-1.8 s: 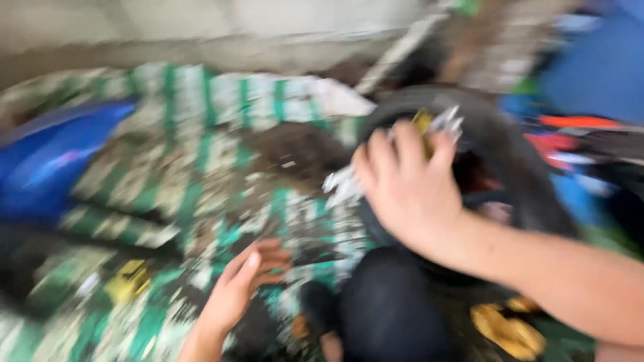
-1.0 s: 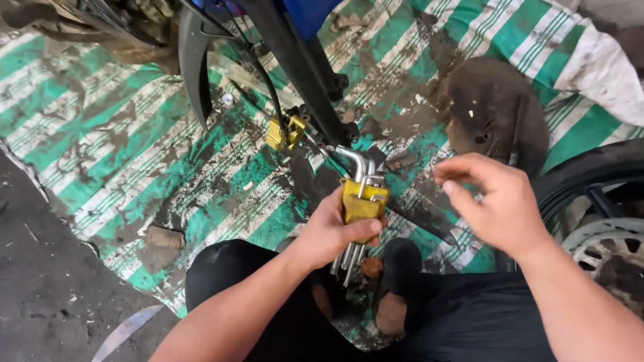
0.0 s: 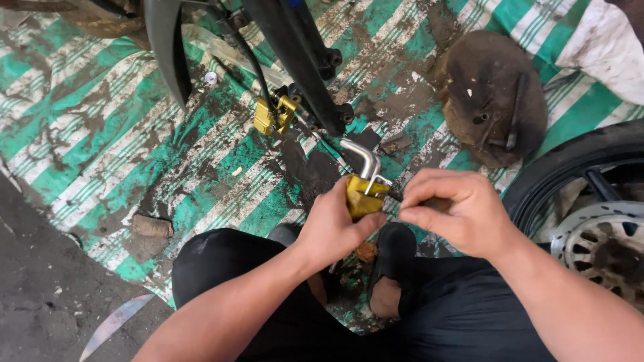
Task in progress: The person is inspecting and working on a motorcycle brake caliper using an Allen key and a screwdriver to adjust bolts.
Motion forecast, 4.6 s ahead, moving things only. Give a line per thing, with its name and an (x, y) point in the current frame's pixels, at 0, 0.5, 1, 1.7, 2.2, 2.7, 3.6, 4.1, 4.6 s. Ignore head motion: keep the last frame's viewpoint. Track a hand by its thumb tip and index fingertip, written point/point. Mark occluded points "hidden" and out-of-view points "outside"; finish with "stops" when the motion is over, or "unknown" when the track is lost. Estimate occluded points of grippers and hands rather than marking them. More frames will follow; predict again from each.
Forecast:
Allen key set in yellow holder: (363, 198) (383, 218) (386, 218) (404, 239) (400, 252) (249, 331) (232, 336) stops
single silver Allen key: (372, 183) (393, 206) (401, 199) (444, 188) (437, 193) (424, 208) (419, 216) (432, 224) (410, 230)
gold brake caliper with black bracket: (275, 114) (275, 114) (275, 114) (275, 114) (275, 114) (275, 114) (276, 116) (332, 164) (317, 171)
left hand: (380, 220)/(362, 197) (403, 246)/(389, 227) (400, 248)/(387, 230) (418, 269)/(416, 241) (426, 304)/(401, 254) (269, 345)/(242, 284) (284, 120)/(266, 114) (318, 129)/(330, 141) (313, 135)/(336, 138)
right hand: (402, 215)/(404, 212) (397, 204)/(390, 196) (405, 186)/(405, 184) (458, 184)/(451, 176) (447, 198)/(432, 183) (422, 202)/(404, 177) (417, 193)/(400, 187) (415, 186)/(403, 185) (406, 195)/(393, 197)

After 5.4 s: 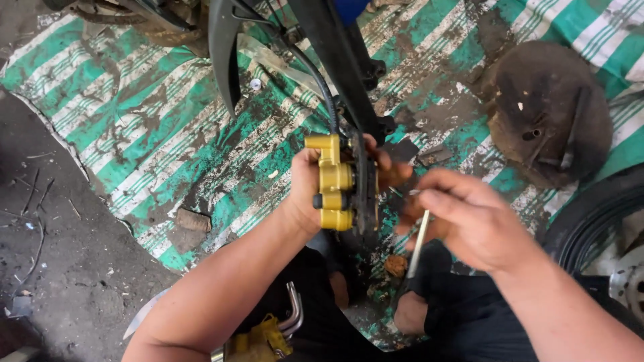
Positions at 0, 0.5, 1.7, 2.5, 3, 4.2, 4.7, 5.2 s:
single silver Allen key: (422, 231) hidden (383, 213) (381, 218) (377, 222) (361, 222) (361, 221) (368, 225)
gold brake caliper with black bracket: (342, 185) (358, 187) (332, 189) (336, 193) (337, 195) (321, 193) (325, 192) (326, 193)
left hand: (336, 148)/(368, 146) (332, 131)/(315, 124) (302, 189)/(357, 147) (305, 193)/(358, 151) (306, 194)/(359, 152) (286, 184)/(358, 151) (289, 186)/(360, 150) (291, 189)/(360, 151)
right hand: (425, 200)/(410, 202) (381, 196)/(375, 209) (388, 216)/(381, 203) (385, 219)/(378, 205) (380, 220)/(374, 210) (379, 224)/(369, 216) (378, 222)/(369, 214) (380, 229)/(371, 221)

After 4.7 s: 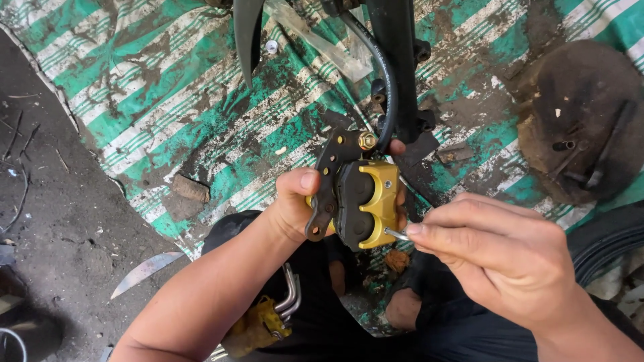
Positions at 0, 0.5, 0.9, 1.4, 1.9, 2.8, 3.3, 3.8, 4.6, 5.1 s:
single silver Allen key: (401, 236) (404, 239) (398, 241) (412, 234) (397, 238) (395, 242) (393, 245) (392, 239) (425, 248) (439, 251)
gold brake caliper with black bracket: (358, 194) (361, 197) (358, 197) (357, 195) (357, 195) (357, 196) (357, 197) (357, 195) (407, 184) (429, 184)
left hand: (318, 182)/(401, 147) (322, 188)/(401, 148) (317, 188)/(397, 148) (312, 186)/(397, 148) (312, 186)/(395, 150) (315, 194)/(398, 151) (316, 202)/(389, 150) (321, 199)/(390, 149) (386, 243)/(382, 122) (425, 240)/(418, 140)
right hand: (421, 241)/(411, 231) (418, 245)/(408, 235) (412, 245)/(400, 237) (426, 238)/(416, 233) (413, 241)/(400, 235) (411, 248)/(395, 237) (408, 252)/(390, 237) (405, 244)/(386, 233) (422, 228)/(412, 227) (463, 200)/(457, 201)

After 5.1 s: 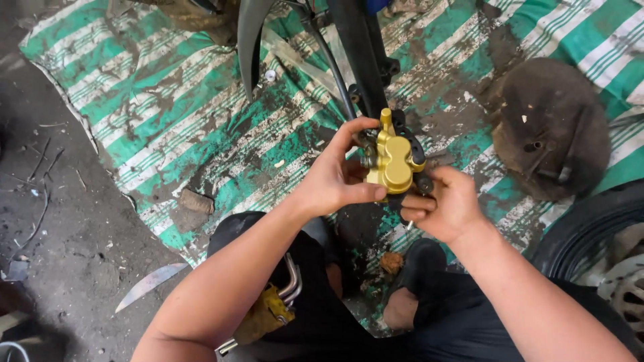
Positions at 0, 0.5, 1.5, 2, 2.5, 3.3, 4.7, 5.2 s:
Allen key set in yellow holder: (265, 315) (265, 315) (409, 321) outside hidden hidden hidden hidden
single silver Allen key: (412, 221) (398, 199) hidden hidden hidden hidden (403, 185) (385, 191)
gold brake caliper with black bracket: (394, 159) (356, 178) (357, 152) (360, 144) (363, 133) (384, 157) (359, 198) (354, 191)
left hand: (389, 196)/(379, 119) (383, 157)/(366, 157) (370, 159)/(372, 132) unknown
right hand: (427, 175)/(422, 176) (384, 214)/(390, 212) outside/(496, 356) outside outside (378, 208)/(409, 153) (417, 190)/(404, 177) (395, 192)/(384, 184)

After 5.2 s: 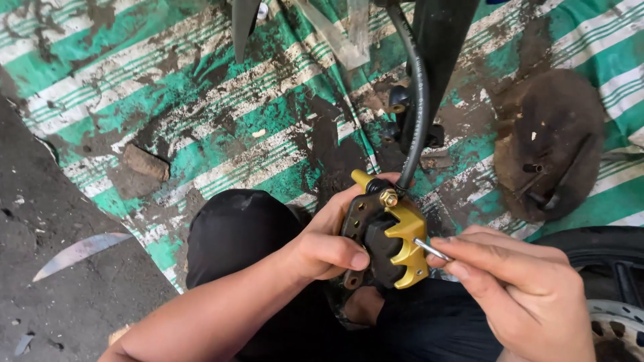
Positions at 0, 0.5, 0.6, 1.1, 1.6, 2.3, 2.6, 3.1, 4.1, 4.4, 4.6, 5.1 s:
single silver Allen key: (435, 251) (444, 251) (473, 241) (430, 253) (427, 249) (423, 246) (423, 242) (419, 231) (422, 233) (422, 237) (419, 234) (416, 235)
gold brake caliper with black bracket: (387, 236) (386, 240) (384, 240) (387, 240) (389, 235) (386, 231) (387, 229) (383, 225) (382, 224) (382, 223) (378, 221) (376, 219)
left hand: (361, 260)/(402, 181) (354, 260)/(401, 185) (351, 259)/(401, 186) (356, 261)/(404, 186) (362, 259)/(403, 182) (360, 257)/(401, 184) (363, 254)/(401, 183) (363, 240)/(395, 196) (370, 247)/(396, 193) (371, 249)/(397, 180) (368, 246)/(391, 176) (368, 245)/(390, 174)
right hand: (450, 259)/(434, 241) (462, 258)/(452, 241) (485, 249)/(478, 230) (440, 256)/(437, 245) (434, 251)/(436, 242) (421, 250)/(426, 239) (420, 239)/(424, 231) (421, 229)/(420, 218) (432, 241)/(417, 206) (428, 245)/(426, 239) (420, 243)/(416, 233) (423, 246)/(415, 250)

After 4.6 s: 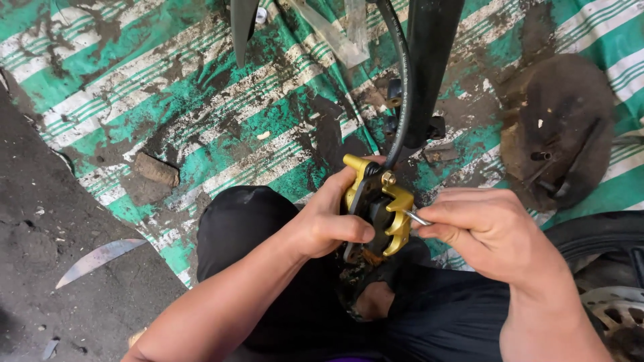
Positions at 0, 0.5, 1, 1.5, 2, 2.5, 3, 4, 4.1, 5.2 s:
single silver Allen key: (420, 219) (417, 221) (416, 220) (416, 216) (524, 166) (442, 255) (441, 268) (434, 259) stops
gold brake caliper with black bracket: (379, 209) (377, 207) (377, 209) (376, 210) (374, 227) (376, 223) (387, 225) (391, 220) stops
left hand: (370, 232)/(390, 165) (370, 232)/(390, 163) (366, 234)/(389, 166) (368, 239)/(394, 168) (346, 237)/(402, 178) (345, 238)/(401, 174) (361, 241)/(411, 175) (373, 245)/(402, 169) stops
right hand: (421, 228)/(417, 219) (423, 230)/(418, 236) (424, 235)/(408, 238) (425, 202)/(418, 216) (537, 180)/(515, 167) (455, 266)/(447, 245) (453, 276)/(440, 254) (437, 266)/(440, 253) (434, 266)/(438, 254) (450, 267)/(439, 250)

